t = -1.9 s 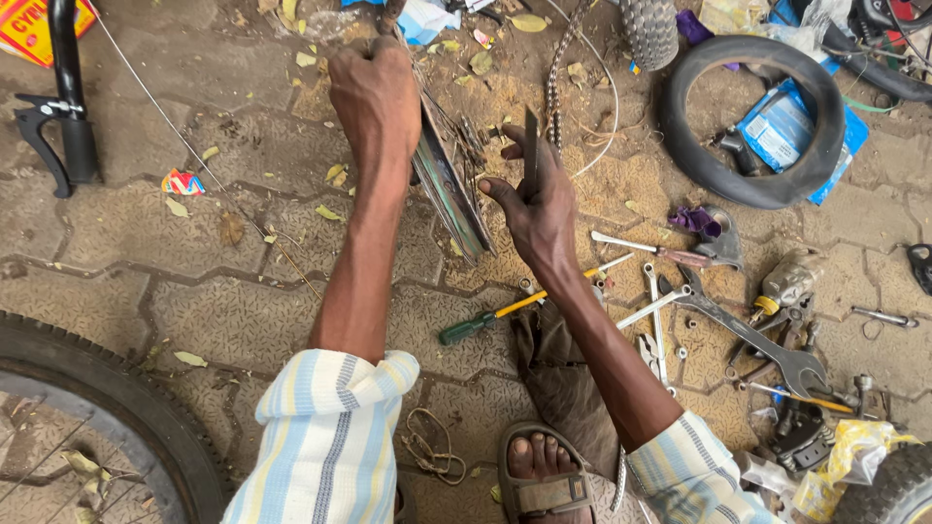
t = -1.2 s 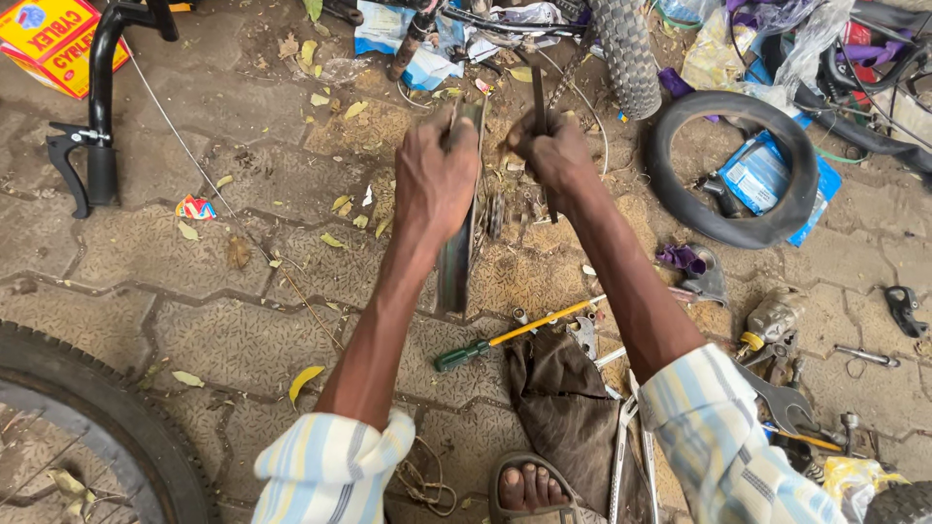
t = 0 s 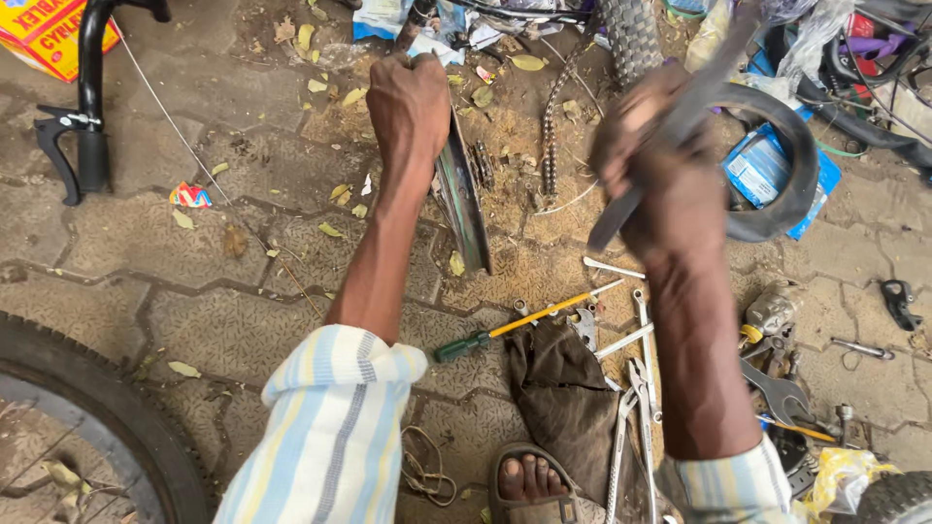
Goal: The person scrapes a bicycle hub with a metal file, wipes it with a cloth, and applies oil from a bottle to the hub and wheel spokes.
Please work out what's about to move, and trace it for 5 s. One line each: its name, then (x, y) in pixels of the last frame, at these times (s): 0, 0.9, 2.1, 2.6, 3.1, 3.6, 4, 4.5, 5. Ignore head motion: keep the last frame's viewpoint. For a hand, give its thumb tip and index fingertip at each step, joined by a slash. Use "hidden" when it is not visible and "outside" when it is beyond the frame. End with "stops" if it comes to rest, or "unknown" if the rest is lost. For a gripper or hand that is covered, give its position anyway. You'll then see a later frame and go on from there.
small spoked bicycle wheel rim with hub: (457, 178) (467, 185) (446, 185) (444, 191) (442, 184) (472, 200) stops
flat metal file: (673, 131) (531, 159) (554, 223) (526, 218) (670, 95) (517, 132) (579, 153) (536, 190) hidden
left hand: (421, 72)/(423, 98) (444, 87)/(449, 90) (411, 87)/(429, 112) (403, 96)/(429, 99) (394, 93)/(406, 111) (458, 105)/(471, 128) (471, 131)/(478, 159) (481, 123)/(489, 148) (471, 117)/(479, 151)
right hand: (626, 120)/(639, 104) (496, 187)/(491, 158) (529, 238)/(518, 200) (527, 241)/(511, 248) (627, 72)/(618, 56) (495, 176)/(500, 180) (540, 136)/(543, 154) (509, 200)/(508, 195) (548, 165)/(544, 174)

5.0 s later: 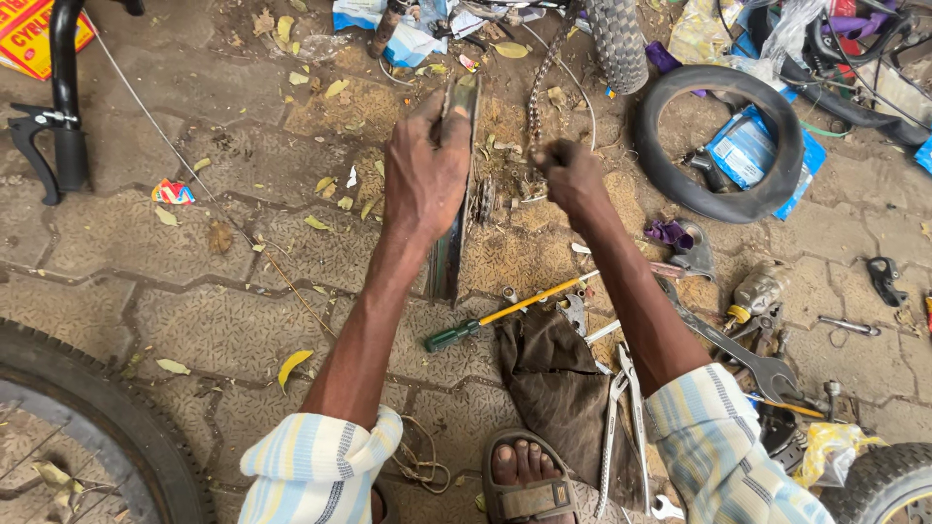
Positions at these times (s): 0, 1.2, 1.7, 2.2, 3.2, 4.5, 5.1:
small spoked bicycle wheel rim with hub: (460, 192) (437, 172) (444, 173) (439, 172) (449, 175) (468, 186) (463, 196)
flat metal file: hidden (525, 221) (492, 207) (480, 204) (486, 210) (547, 214) (529, 182)
left hand: (454, 105)/(463, 139) (387, 75)/(404, 93) (393, 74)/(401, 89) (384, 65)/(396, 82) (401, 84)/(408, 86) (440, 111)/(446, 112) (459, 115)/(471, 135)
right hand: (534, 153)/(531, 163) (522, 228)/(516, 209) (496, 220)/(491, 201) (484, 211)/(484, 198) (488, 213)/(488, 216) (490, 185)/(500, 158) (497, 178)/(496, 176)

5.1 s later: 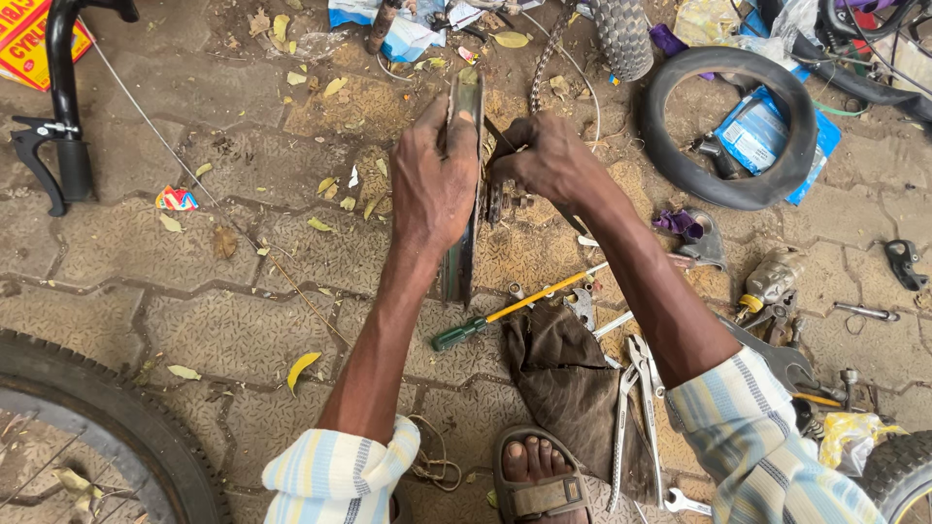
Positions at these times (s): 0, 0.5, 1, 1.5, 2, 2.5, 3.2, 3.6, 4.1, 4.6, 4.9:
small spoked bicycle wheel rim with hub: (466, 192) (445, 183) (431, 168) (434, 174) (434, 172) (439, 168) (437, 166) (435, 166) stops
flat metal file: (533, 175) (527, 238) (559, 223) (499, 214) (563, 209) (509, 214) (500, 222) (483, 195) (484, 198) (519, 199) (503, 197)
left hand: (459, 111)/(472, 130) (407, 106)/(430, 123) (370, 79)/(385, 91) (375, 88)/(391, 99) (376, 85)/(397, 96) (384, 70)/(399, 83) (377, 68)/(392, 84) (377, 70)/(382, 80) (367, 75)/(376, 85) (362, 80)/(373, 96) (361, 73)/(372, 84)
right hand: (500, 172)/(499, 170) (497, 226)/(497, 225) (520, 208)/(520, 193) (473, 191)/(479, 172) (539, 194)/(546, 164) (504, 216)/(493, 198) (504, 229)/(496, 217) (495, 214)/(485, 200) (497, 220)/(488, 203) (502, 213)/(503, 203) (470, 188)/(467, 174)

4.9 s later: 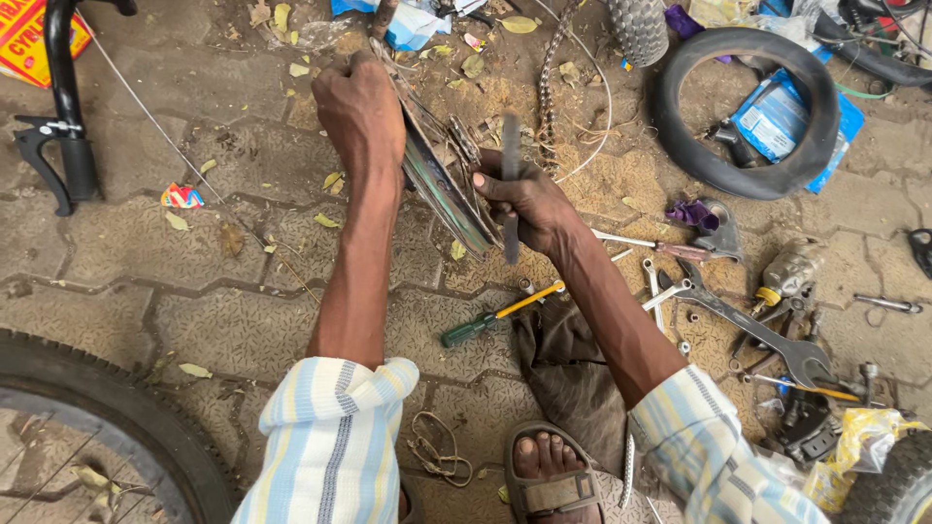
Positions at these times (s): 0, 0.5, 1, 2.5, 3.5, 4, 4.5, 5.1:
small spoked bicycle wheel rim with hub: (434, 157) (435, 161) (434, 164) (468, 168) (435, 167) (430, 156) (415, 148) (418, 149)
flat metal file: (511, 189) (504, 193) (500, 199) (553, 164) (477, 174) (471, 209) (469, 185) (451, 165)
left hand: (365, 63)/(376, 75) (368, 68)/(385, 81) (364, 71)/(375, 80) (460, 149)/(441, 83) (409, 123)/(415, 122) (394, 91)/(411, 105) (363, 75)/(384, 102) (371, 75)/(388, 102)
right hand: (478, 180)/(474, 165) (476, 170)/(477, 173) (475, 171)/(457, 175) (540, 170)/(543, 131) (504, 202)/(487, 179) (483, 244)/(475, 224) (489, 223)/(474, 196) (469, 184)/(452, 157)

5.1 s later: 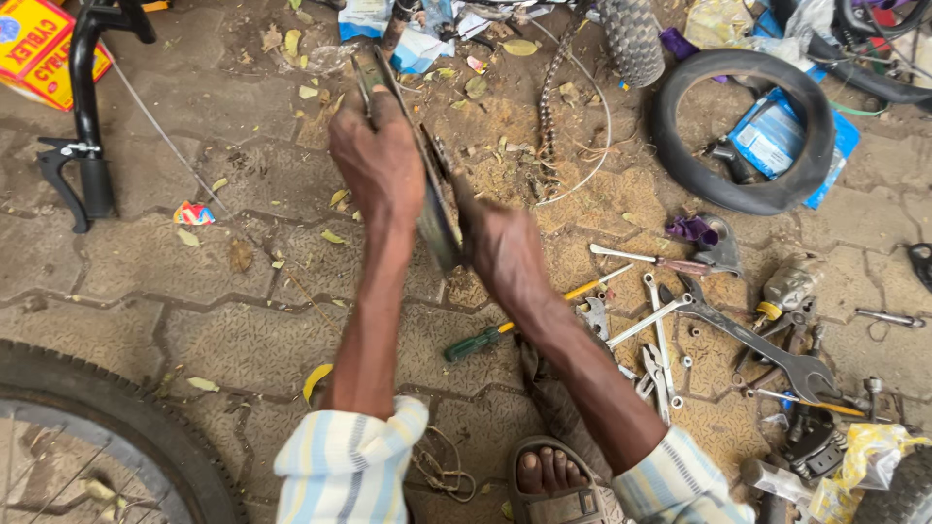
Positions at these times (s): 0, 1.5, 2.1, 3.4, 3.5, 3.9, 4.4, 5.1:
small spoked bicycle wheel rim with hub: (422, 167) (420, 164) (400, 162) (399, 159) (396, 158) (401, 165) (421, 162) (435, 195)
flat metal file: (454, 182) (463, 193) (460, 211) (453, 195) (451, 188) (461, 200) (457, 185) (553, 137)
left hand: (378, 97)/(394, 123) (370, 102)/(389, 126) (340, 89)/(361, 114) (338, 83)/(354, 106) (339, 86)/(356, 109) (342, 86)/(366, 104) (376, 93)/(397, 121) (421, 161)/(434, 159)
right hand: (472, 201)/(456, 175) (483, 224)/(470, 202) (486, 258)/(477, 240) (470, 230)/(462, 201) (468, 224)/(461, 209) (484, 242)/(471, 217) (472, 207)/(464, 208) (546, 173)/(532, 153)

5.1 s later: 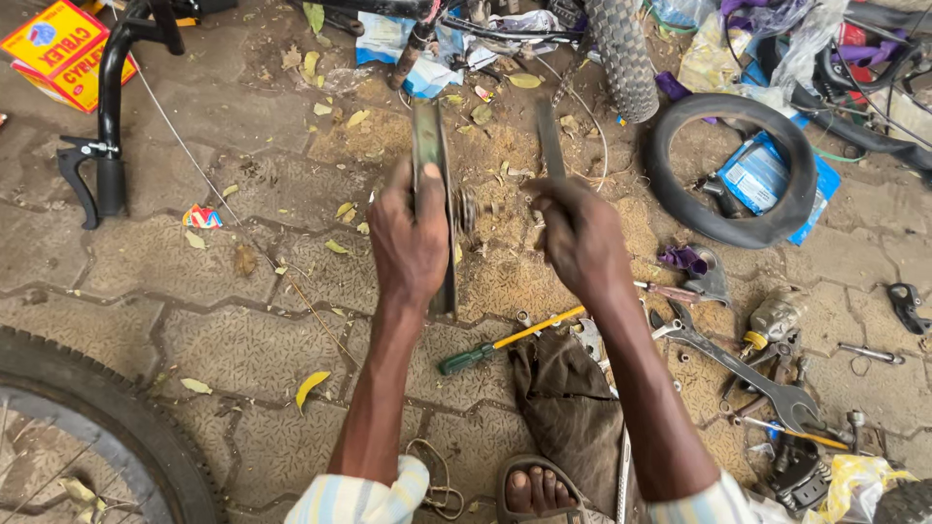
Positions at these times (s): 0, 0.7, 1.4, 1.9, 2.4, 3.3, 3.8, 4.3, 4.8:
small spoked bicycle wheel rim with hub: (438, 211) (459, 227) (463, 229) (472, 227) (479, 234) (466, 229) (465, 227) (472, 233) (481, 228)
left hand: (428, 178)/(439, 177) (447, 226)/(461, 212) (457, 216)/(476, 203) (469, 207)/(487, 210) (494, 218)/(509, 196) (467, 216)/(482, 217) (457, 215)/(472, 225) (473, 221)/(483, 231) (476, 214)/(487, 213)
right hand: (546, 196)/(533, 177) (487, 231)/(482, 227) (494, 217)/(496, 225) (489, 229)/(492, 220) (507, 232)/(506, 227) (494, 212)/(490, 219) (505, 196)/(505, 200) (495, 240)/(496, 237) (511, 234)/(512, 233)

